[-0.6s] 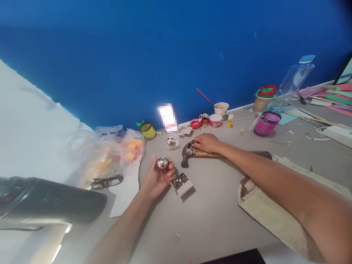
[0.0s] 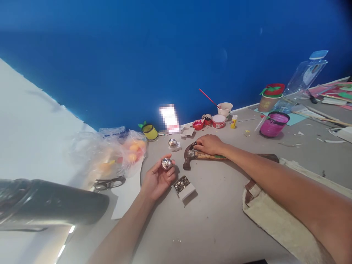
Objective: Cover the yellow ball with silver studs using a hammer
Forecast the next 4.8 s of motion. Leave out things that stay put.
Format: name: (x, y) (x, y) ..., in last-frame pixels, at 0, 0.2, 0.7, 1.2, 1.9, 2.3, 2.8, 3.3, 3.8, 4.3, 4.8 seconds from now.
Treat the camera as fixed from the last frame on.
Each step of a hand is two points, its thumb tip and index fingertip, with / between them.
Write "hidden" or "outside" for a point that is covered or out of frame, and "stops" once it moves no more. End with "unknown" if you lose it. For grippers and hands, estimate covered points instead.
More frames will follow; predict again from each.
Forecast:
yellow ball covered in silver studs: (167, 164) (166, 164) (166, 165) (162, 168) (161, 170) (163, 174) (160, 169) stops
left hand: (163, 159)/(169, 156) (164, 160)/(168, 155) (164, 160)/(167, 159) (161, 160)/(165, 163) (160, 156)/(164, 166) (165, 158)/(166, 171) (156, 155)/(163, 164) (158, 155)/(165, 164) (160, 156)/(166, 165) (160, 155)/(166, 164) (157, 155)/(164, 166)
right hand: (194, 147)/(201, 149) (194, 146)/(201, 149) (194, 146)/(200, 148) (194, 147)/(201, 149) (195, 146)/(201, 149) (195, 147)/(201, 149) (197, 146)/(201, 147) (183, 187)/(184, 188) (185, 184)/(184, 189) (187, 183)/(184, 187) (184, 181)/(175, 183)

